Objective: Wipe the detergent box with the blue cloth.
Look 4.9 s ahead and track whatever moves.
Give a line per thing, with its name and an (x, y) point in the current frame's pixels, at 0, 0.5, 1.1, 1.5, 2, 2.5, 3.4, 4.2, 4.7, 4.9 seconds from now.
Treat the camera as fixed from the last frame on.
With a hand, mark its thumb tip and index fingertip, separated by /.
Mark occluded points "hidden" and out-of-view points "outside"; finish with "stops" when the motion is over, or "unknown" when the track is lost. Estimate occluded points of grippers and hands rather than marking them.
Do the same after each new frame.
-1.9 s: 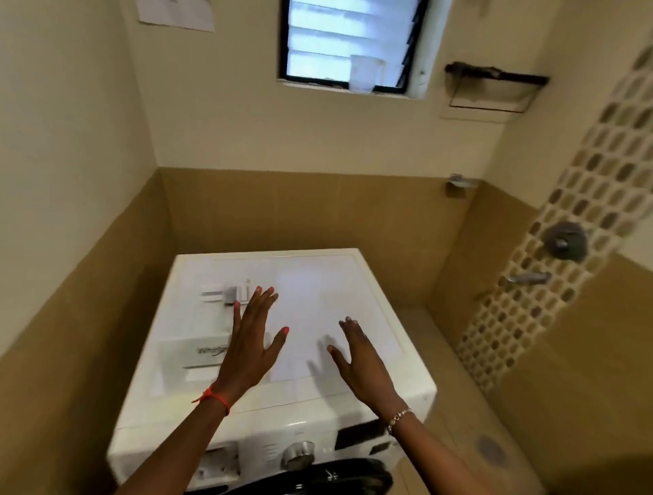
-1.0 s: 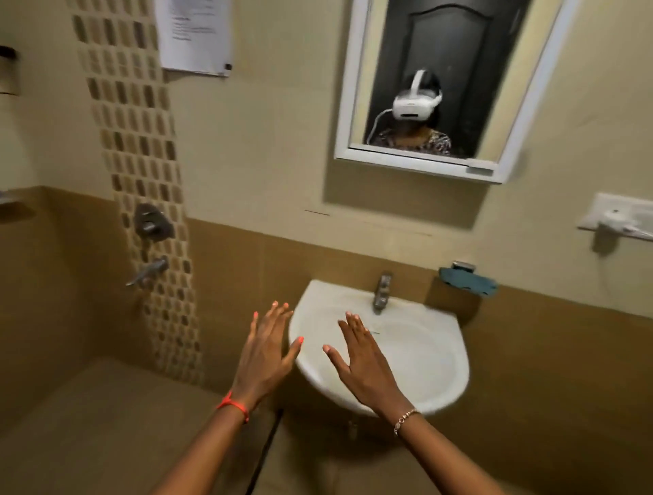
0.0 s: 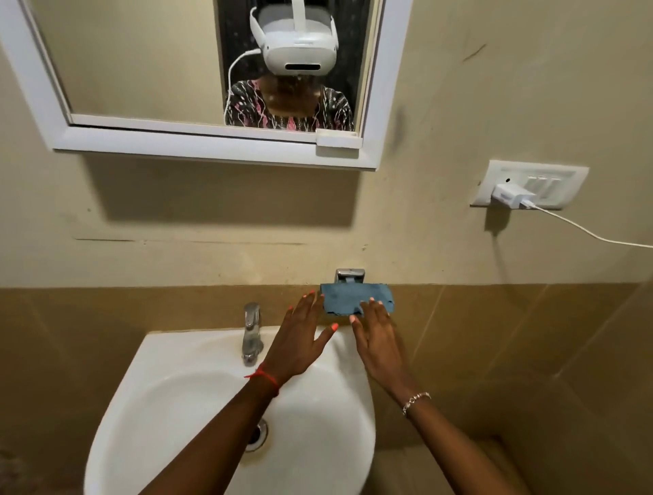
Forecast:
blue cloth: (356, 298) (347, 300) (350, 296) (283, 304) outside hidden hidden hidden hidden hidden
left hand: (339, 325)/(321, 291) (332, 294)/(314, 275) (328, 286)/(331, 278) (244, 296)/(258, 294) outside unknown
right hand: (349, 313)/(361, 301) (365, 289)/(370, 280) (367, 277)/(365, 265) (302, 279)/(296, 282) outside unknown

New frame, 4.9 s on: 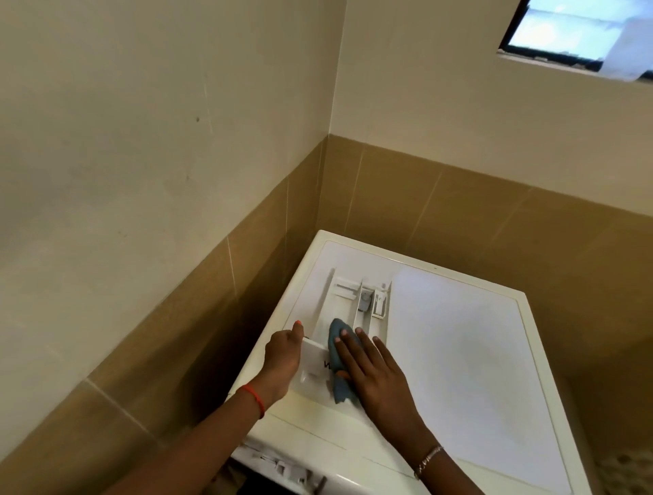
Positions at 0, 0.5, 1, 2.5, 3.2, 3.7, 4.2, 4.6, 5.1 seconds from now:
blue cloth: (341, 360) (357, 378) (316, 358) (397, 386) (303, 425) (322, 355) (325, 344) (320, 356) (317, 380)
white Whirlpool detergent drawer: (347, 332) (340, 343) (348, 349) (353, 351) (358, 382) (354, 387) (354, 393) (354, 396) (355, 399)
left hand: (297, 321)/(303, 338) (318, 317)/(322, 332) (325, 308)/(312, 338) (336, 344)/(311, 356) (331, 308)/(325, 330) (317, 296)/(318, 300) (328, 304)/(331, 313) (325, 307)/(325, 305) (326, 310)/(324, 315)
right hand: (342, 367)/(339, 337) (361, 387)/(360, 343) (307, 410)/(295, 363) (410, 392)/(397, 367) (319, 412)/(309, 397) (335, 335)/(331, 319) (308, 354)/(324, 318) (304, 373)/(304, 345) (312, 411)/(304, 395)

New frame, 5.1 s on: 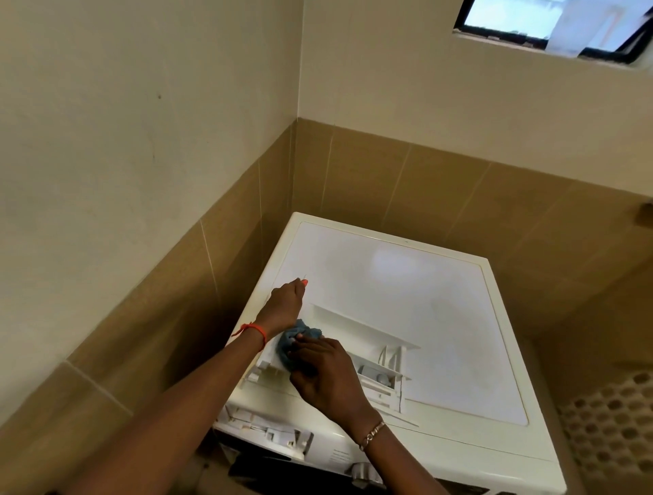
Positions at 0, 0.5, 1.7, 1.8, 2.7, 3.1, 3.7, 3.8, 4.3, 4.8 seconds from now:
blue cloth: (297, 344) (324, 354) (334, 292) (341, 291) (319, 316) (357, 331) (378, 341) (379, 341) (356, 327) (314, 314)
right hand: (294, 371)/(286, 359) (323, 380)/(317, 378) (343, 280)/(339, 281) (350, 274)/(345, 278) (322, 312)/(320, 295) (358, 326)/(355, 313) (386, 338)/(381, 328) (386, 338)/(381, 328) (355, 326)/(342, 316) (317, 320)/(306, 312)

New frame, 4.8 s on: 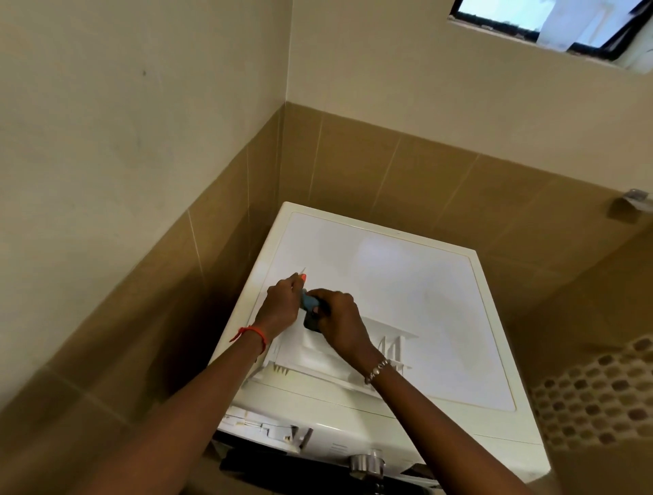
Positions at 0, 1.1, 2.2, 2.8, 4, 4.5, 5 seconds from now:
blue cloth: (313, 310) (379, 337) (394, 335) (317, 347) (299, 354) (343, 370) (406, 382)
right hand: (316, 316)/(304, 308) (373, 327)/(369, 320) (410, 331)/(389, 313) (326, 365)/(317, 346) (310, 378)/(298, 352) (353, 403)/(341, 372) (417, 394)/(402, 382)

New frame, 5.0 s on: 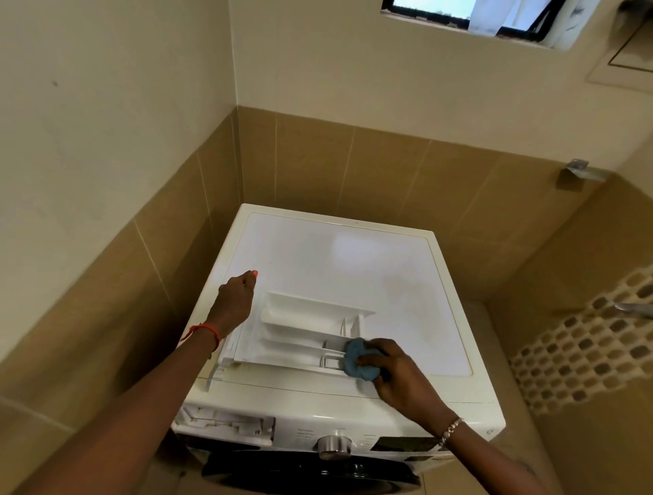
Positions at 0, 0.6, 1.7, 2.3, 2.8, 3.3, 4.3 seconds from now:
blue cloth: (361, 359) (367, 366) (374, 311) (300, 283) (326, 296) (390, 330) (353, 295)
white Whirlpool detergent drawer: (290, 333) (290, 335) (310, 316) (306, 308) (306, 308) (309, 314) (290, 306)
left hand: (253, 272)/(255, 280) (252, 271)/(251, 303) (263, 263)/(266, 265) (257, 246)/(263, 252) (256, 250)/(262, 265) (258, 252)/(264, 263) (253, 334)/(250, 309)
right hand: (371, 370)/(358, 361) (355, 353)/(363, 356) (384, 313)/(375, 308) (262, 274)/(266, 259) (287, 291)/(294, 277) (377, 300)/(381, 313) (351, 276)/(349, 268)

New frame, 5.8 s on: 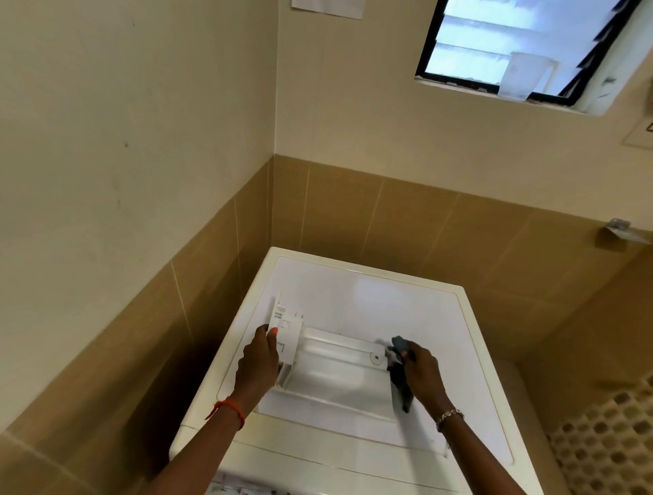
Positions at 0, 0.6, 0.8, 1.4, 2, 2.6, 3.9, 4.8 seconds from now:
blue cloth: (400, 374) (356, 343) (364, 338) (400, 371) (367, 381) (395, 396) (381, 344) (378, 374)
white Whirlpool detergent drawer: (325, 364) (321, 364) (323, 366) (324, 368) (321, 368) (324, 370) (307, 339) (288, 357)
left hand: (273, 328)/(270, 325) (272, 328)/(270, 326) (273, 328)/(271, 326) (275, 327)/(276, 328) (274, 328)/(274, 327) (278, 330)/(288, 336) (288, 388)/(312, 354) (238, 441)/(290, 392)
right hand: (407, 354)/(394, 345) (334, 331)/(338, 325) (361, 335)/(365, 344) (404, 370)/(398, 372) (335, 373)/(337, 363) (403, 363)/(398, 366) (392, 329)/(379, 321) (402, 353)/(382, 348)

